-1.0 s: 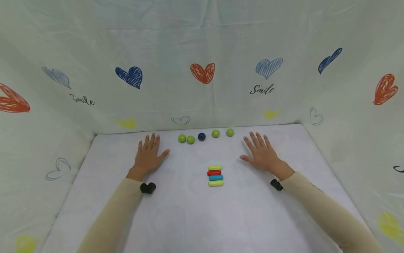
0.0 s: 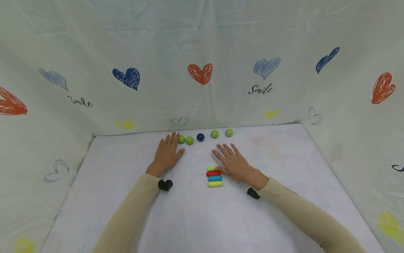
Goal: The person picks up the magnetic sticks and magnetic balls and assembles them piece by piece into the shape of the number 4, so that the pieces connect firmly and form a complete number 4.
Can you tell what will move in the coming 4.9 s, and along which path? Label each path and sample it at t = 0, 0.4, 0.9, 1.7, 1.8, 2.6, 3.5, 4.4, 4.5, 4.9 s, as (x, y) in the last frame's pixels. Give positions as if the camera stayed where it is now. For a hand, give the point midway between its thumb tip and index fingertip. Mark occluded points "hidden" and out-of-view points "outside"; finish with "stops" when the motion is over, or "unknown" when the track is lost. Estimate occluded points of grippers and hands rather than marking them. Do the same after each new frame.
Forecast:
green magnetic ball: (181, 139) (183, 139) (183, 141) (181, 154) (181, 154) (188, 162) (186, 164) (180, 164) stops
yellow-green magnetic stick: (212, 169) (212, 169) (211, 168) (207, 162) (206, 161) (198, 162) (196, 163) (191, 162) stops
left hand: (178, 141) (180, 140) (180, 142) (179, 155) (180, 156) (187, 164) (185, 166) (179, 165) stops
right hand: (213, 161) (209, 165) (211, 168) (205, 164) (204, 163) (196, 163) (198, 152) (189, 145) stops

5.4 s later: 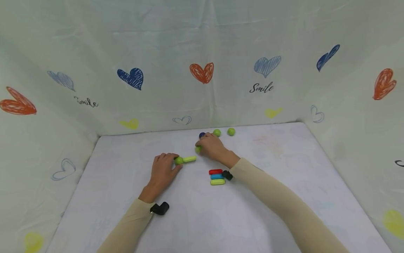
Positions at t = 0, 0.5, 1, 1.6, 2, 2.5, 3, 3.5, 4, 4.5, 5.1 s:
green magnetic ball: (198, 149) (201, 155) (200, 159) (196, 169) (185, 175) stops
yellow-green magnetic stick: (189, 160) (189, 160) (190, 161) (187, 163) (182, 165) stops
red magnetic stick: (215, 171) (215, 171) (215, 171) (215, 171) (215, 171) (215, 172) (214, 172) (212, 170) (197, 174) (192, 174) (193, 175)
left hand: (177, 162) (177, 163) (178, 163) (176, 159) (177, 157) (178, 162) (181, 177) stops
right hand: (195, 150) (197, 157) (197, 161) (193, 169) (186, 176) (196, 172) (212, 172) (211, 172) (196, 176) (190, 176) (195, 173)

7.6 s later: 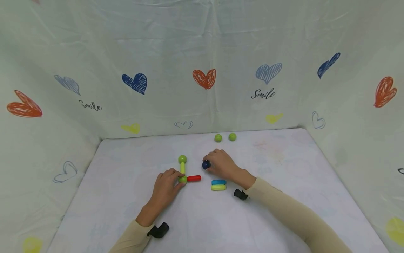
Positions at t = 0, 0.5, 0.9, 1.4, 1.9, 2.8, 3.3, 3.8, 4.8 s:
dark blue magnetic ball: (206, 164) (206, 174) (205, 175) (204, 174) (204, 174) (205, 177) stops
light blue magnetic stick: (219, 182) (219, 182) (219, 182) (219, 182) (219, 182) (219, 182) (216, 182) (218, 180) (214, 170)
right hand: (203, 167) (202, 178) (201, 179) (200, 177) (201, 178) (211, 179) (215, 181) (214, 182) (212, 170)

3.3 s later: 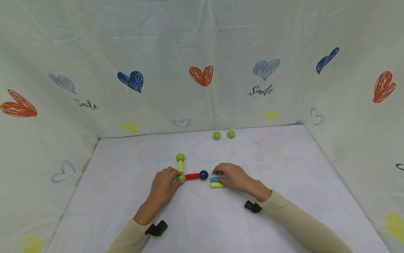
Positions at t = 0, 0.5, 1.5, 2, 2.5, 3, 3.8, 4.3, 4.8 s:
light blue magnetic stick: (215, 179) (216, 177) (213, 167) (208, 163) (205, 162) stops
left hand: (180, 180) (179, 180) (180, 180) (180, 180) (180, 180) (180, 180) (181, 179) (201, 176) (203, 176)
right hand: (213, 179) (213, 179) (210, 168) (205, 161) (202, 160) (200, 162) (201, 162) (210, 157) (223, 145)

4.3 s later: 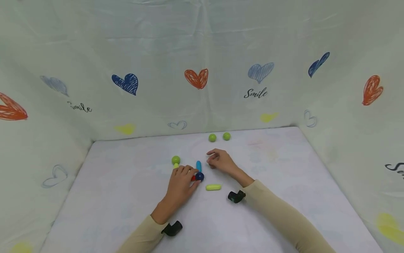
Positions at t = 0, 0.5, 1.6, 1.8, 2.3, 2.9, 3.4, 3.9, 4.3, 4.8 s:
green magnetic ball: (227, 136) (227, 136) (223, 133) (222, 132) (223, 133) (217, 143) (204, 152) (200, 155) stops
right hand: (206, 159) (218, 147) (226, 134) (223, 132) (219, 134) (215, 143) (202, 152) (198, 154) stops

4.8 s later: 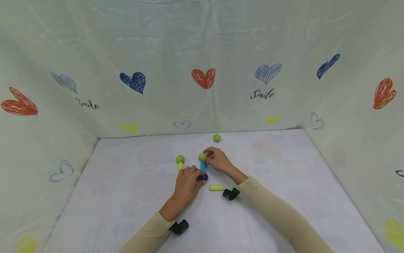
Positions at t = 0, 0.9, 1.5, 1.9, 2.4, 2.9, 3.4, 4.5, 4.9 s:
yellow-green magnetic stick: (217, 188) (216, 187) (212, 186) (210, 189) (206, 190) stops
right hand: (202, 157) (210, 188) (209, 189) (207, 189) (204, 188) (204, 187) (203, 188) (217, 155) (219, 143)

